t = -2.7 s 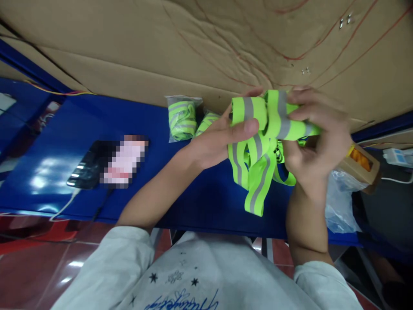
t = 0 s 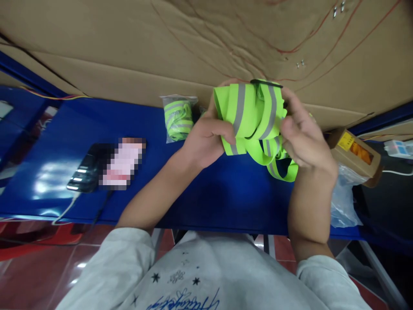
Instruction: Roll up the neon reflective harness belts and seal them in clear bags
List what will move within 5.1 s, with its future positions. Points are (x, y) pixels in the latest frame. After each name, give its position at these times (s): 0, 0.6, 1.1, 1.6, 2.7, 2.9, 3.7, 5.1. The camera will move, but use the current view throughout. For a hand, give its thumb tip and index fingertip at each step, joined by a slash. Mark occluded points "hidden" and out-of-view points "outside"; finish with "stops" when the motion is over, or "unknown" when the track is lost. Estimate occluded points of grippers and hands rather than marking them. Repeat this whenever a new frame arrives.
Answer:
neon reflective harness belt: (250, 116) (257, 105) (247, 98) (266, 129) (262, 123) (263, 123) (255, 109) (245, 192)
clear zip bag: hidden hidden hidden hidden hidden hidden (330, 182) (235, 167)
left hand: (239, 135)/(246, 84) (270, 127)/(260, 90) (256, 121)/(248, 76) (257, 142)/(278, 134) (264, 132)/(262, 117) (268, 139)/(264, 117) (256, 107)/(254, 101) (247, 202)/(244, 184)
right hand: (271, 124)/(273, 85) (262, 112)/(270, 73) (267, 110)/(254, 111) (267, 114)/(264, 116) (261, 129)/(258, 93) (278, 146)/(265, 97) (314, 175)/(321, 177) (237, 209)/(234, 175)

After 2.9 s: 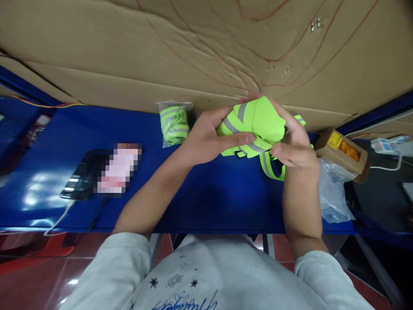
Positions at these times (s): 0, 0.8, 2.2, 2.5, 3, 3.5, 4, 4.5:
neon reflective harness belt: (253, 127) (246, 114) (241, 193) (241, 192) (251, 197) (268, 196) (284, 199) (258, 186)
clear zip bag: hidden (322, 180) (231, 168) (231, 168) (231, 168) (236, 192) (224, 206) (206, 193)
left hand: (258, 141)/(254, 121) (246, 112)/(245, 106) (243, 202)/(240, 185) (238, 189)/(240, 175) (253, 201)/(244, 167) (216, 191)/(209, 173) (214, 192)/(220, 192) (235, 207)/(242, 186)
right hand: (266, 147)/(254, 103) (307, 174)/(314, 176) (234, 210)/(230, 177) (230, 198)/(231, 187) (239, 206)/(241, 199) (263, 198)/(263, 186) (286, 199)/(279, 178) (250, 186)/(253, 174)

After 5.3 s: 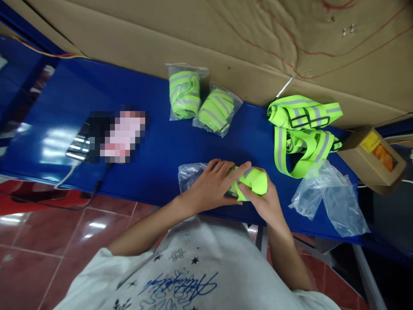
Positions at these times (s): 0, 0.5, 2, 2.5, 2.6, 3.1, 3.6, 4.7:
neon reflective harness belt: (248, 183) (246, 189) (243, 192) (235, 191) (238, 189) (208, 181) (205, 175) (218, 173)
clear zip bag: (203, 179) (203, 185) (202, 189) (199, 192) (199, 189) (208, 182) (207, 176) (221, 169)
left hand: (243, 204)/(250, 166) (246, 217)/(250, 168) (241, 204)/(251, 174) (239, 200)/(250, 164) (239, 197)/(252, 164) (246, 192)/(274, 174) (253, 204)/(278, 164) (241, 155)/(239, 161)
right hand: (241, 185)/(246, 172) (238, 191)/(240, 183) (247, 188)/(244, 176) (240, 191)/(233, 178) (244, 189)/(240, 178) (249, 187)/(237, 192) (232, 198)/(224, 191) (237, 177)/(241, 172)

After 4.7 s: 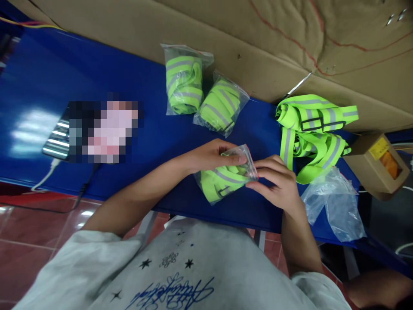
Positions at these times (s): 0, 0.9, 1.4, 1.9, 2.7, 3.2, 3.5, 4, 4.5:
neon reflective harness belt: (223, 179) (224, 178) (225, 180) (225, 184) (234, 178) (230, 175) (221, 178) (223, 170) (227, 171)
clear zip bag: (226, 175) (227, 174) (228, 176) (228, 179) (237, 174) (233, 169) (226, 174) (228, 163) (231, 164)
left hand: (251, 162)/(246, 166) (250, 162)/(253, 154) (249, 166)/(253, 157) (249, 170)/(248, 169) (246, 183)/(252, 165) (244, 181)/(251, 163) (244, 170)/(243, 168) (246, 149)/(242, 152) (235, 142)/(235, 148)
right hand: (243, 184)/(248, 178) (253, 174)/(251, 172) (256, 174)/(257, 172) (259, 173)/(255, 177) (260, 176)/(261, 185) (245, 187)/(248, 186) (260, 174)/(254, 179) (270, 160)/(261, 159) (263, 164)/(267, 158)

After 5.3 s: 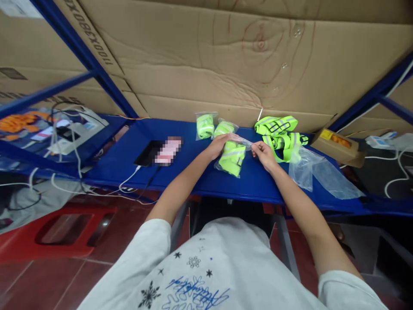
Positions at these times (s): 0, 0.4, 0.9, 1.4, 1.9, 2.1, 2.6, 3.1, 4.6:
neon reflective harness belt: (232, 158) (233, 158) (232, 160) (234, 163) (231, 158) (231, 158) (232, 158) (234, 159) (235, 167)
clear zip bag: (233, 155) (233, 155) (233, 157) (235, 159) (232, 155) (232, 155) (233, 155) (235, 156) (236, 165)
left hand: (235, 133)/(238, 137) (234, 134)/(237, 139) (237, 136)/(238, 138) (239, 137)/(242, 138) (232, 134)/(232, 137) (233, 133)/(230, 137) (236, 134)/(234, 137) (238, 136)/(236, 140) (247, 150)/(245, 149)
right hand: (251, 142)/(251, 147) (250, 145)/(249, 147) (251, 142)/(250, 152) (253, 143)/(250, 152) (252, 140)/(252, 149) (251, 141)/(253, 148) (250, 143)/(251, 147) (249, 145)/(250, 148) (244, 151)/(247, 153)

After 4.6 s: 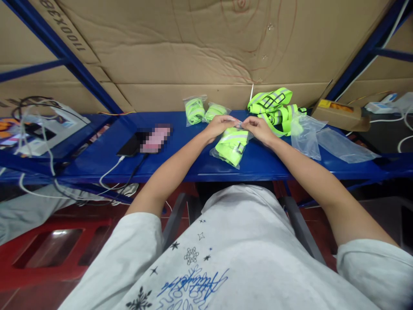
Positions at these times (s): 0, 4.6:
neon reflective harness belt: (232, 146) (240, 129)
clear zip bag: (232, 144) (242, 128)
left hand: (241, 123)/(239, 124) (212, 195)/(220, 193)
right hand: (238, 125)/(242, 128) (281, 192)/(277, 184)

